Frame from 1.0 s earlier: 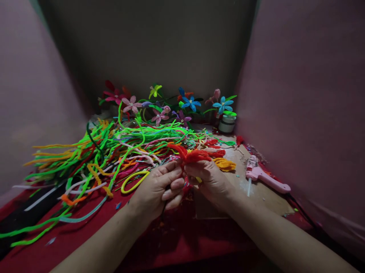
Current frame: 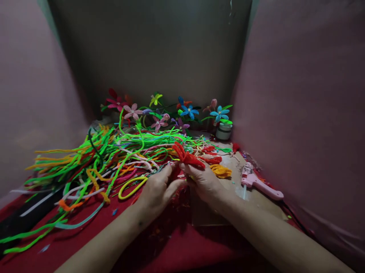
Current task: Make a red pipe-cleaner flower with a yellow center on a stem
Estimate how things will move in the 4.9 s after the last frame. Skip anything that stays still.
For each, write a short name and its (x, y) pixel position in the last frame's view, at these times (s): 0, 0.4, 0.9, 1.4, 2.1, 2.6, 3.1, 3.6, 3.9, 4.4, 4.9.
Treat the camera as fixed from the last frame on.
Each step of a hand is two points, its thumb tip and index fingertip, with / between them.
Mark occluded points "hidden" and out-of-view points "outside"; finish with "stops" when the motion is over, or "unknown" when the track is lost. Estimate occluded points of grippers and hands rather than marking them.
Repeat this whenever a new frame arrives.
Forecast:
red pipe-cleaner flower with yellow center: (188, 158) (184, 156) (190, 159) (188, 164) (181, 191) (187, 172) (188, 164) (191, 167) (187, 167) (187, 168) (200, 155)
left hand: (183, 178)/(181, 179) (182, 169)/(180, 178) (169, 170)/(177, 149) (176, 173)/(182, 172) (192, 177)/(190, 181) (177, 151)/(171, 166) (181, 165)/(176, 164) (196, 189)/(201, 149) (199, 193)/(197, 150) (200, 192)/(195, 149) (192, 170)/(186, 156)
right hand: (180, 166)/(181, 165) (181, 169)/(178, 164) (188, 167)/(185, 161) (189, 173)/(185, 175) (184, 194)/(191, 206) (192, 180)/(191, 191) unknown

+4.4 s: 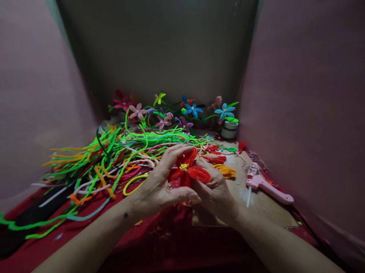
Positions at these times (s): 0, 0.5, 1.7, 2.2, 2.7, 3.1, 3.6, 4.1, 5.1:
red pipe-cleaner flower with yellow center: (185, 168) (199, 155) (189, 153) (186, 155) (183, 153) (184, 154) (185, 155) stops
left hand: (197, 193)/(194, 149) (192, 170)/(186, 156) (189, 166)/(187, 168) (185, 168)/(184, 173) (181, 162)/(176, 173) (184, 167)/(186, 175) (184, 164)/(182, 173) (185, 167)/(185, 173) (182, 166)/(179, 173)
right hand: (186, 177)/(187, 192) (194, 158)/(192, 158) (189, 161)/(188, 162) (183, 162)/(184, 161) (181, 163)/(178, 163) (185, 162)/(184, 164) (182, 163)/(180, 162) (187, 161)/(187, 161) (179, 160)/(178, 162)

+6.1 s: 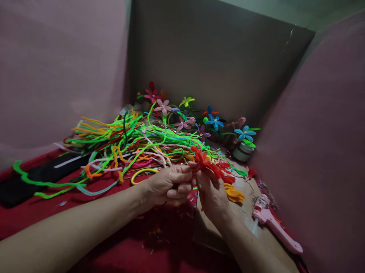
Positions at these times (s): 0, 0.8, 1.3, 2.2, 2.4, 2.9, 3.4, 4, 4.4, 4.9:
red pipe-cleaner flower with yellow center: (204, 164) (209, 164) (205, 165) (207, 164) (204, 166) (202, 163) (206, 164) (210, 170) (209, 170) (212, 164)
left hand: (196, 174)/(194, 183) (197, 175)/(198, 179) (195, 175)/(190, 184) (196, 177)/(193, 189) (194, 182)/(191, 186) (197, 174)/(196, 182) (195, 176)/(195, 182) (198, 185)/(194, 181) (195, 187)/(194, 173) unknown
right hand: (198, 172)/(192, 168) (199, 172)/(195, 173) (194, 174)/(190, 173) (199, 173)/(196, 170) (198, 174)/(196, 168) (195, 174)/(192, 170) (199, 173)/(195, 176) (200, 175)/(198, 173) (199, 176)/(196, 175) (202, 173)/(201, 174)

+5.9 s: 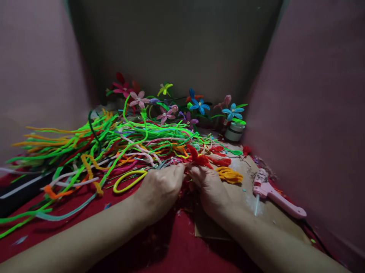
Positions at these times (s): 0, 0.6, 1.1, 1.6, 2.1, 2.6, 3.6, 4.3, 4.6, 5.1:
red pipe-cleaner flower with yellow center: (198, 159) (199, 154) (198, 155) (201, 150) (202, 153) (198, 157) (199, 150) (198, 161) (199, 153) (196, 151)
left hand: (182, 177)/(181, 179) (188, 167)/(186, 175) (192, 172)/(184, 185) (179, 156)/(175, 168) (211, 186)/(211, 189) (202, 172)/(193, 174) (199, 183)/(220, 173) (188, 158)/(187, 170) (170, 142)/(174, 150) (193, 171)/(189, 170)
right hand: (188, 168)/(185, 173) (187, 167)/(183, 173) (189, 167)/(186, 165) (197, 158)/(191, 152) (199, 170)/(190, 182) (196, 169)/(189, 179) (199, 163)/(192, 174) (193, 173)/(188, 186) (197, 162)/(190, 168) (195, 160)/(191, 157)

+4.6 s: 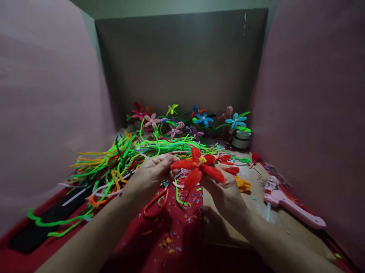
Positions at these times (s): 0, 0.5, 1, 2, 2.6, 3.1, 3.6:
left hand: (176, 156)/(179, 162) (197, 179)/(194, 179) (194, 172)/(191, 179) (191, 178)/(196, 179) (197, 177)/(197, 181) (190, 180)/(190, 188) (191, 184)/(196, 182)
right hand: (197, 171)/(191, 176) (197, 169)/(194, 167) (190, 173)/(187, 169) (193, 175)/(192, 168) (189, 177)/(185, 170) (193, 177)/(188, 175) (194, 174)/(192, 170)

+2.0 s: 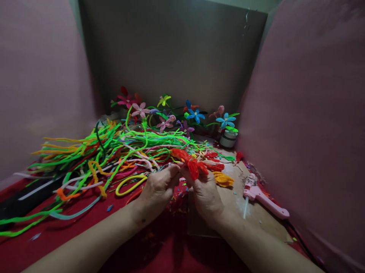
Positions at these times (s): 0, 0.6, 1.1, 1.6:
left hand: (180, 174)/(185, 175) (186, 173)/(186, 177) (179, 175)/(178, 184) (179, 181)/(184, 179)
right hand: (182, 171)/(181, 164) (178, 173)/(175, 165) (182, 173)/(177, 170) (184, 171)/(182, 166)

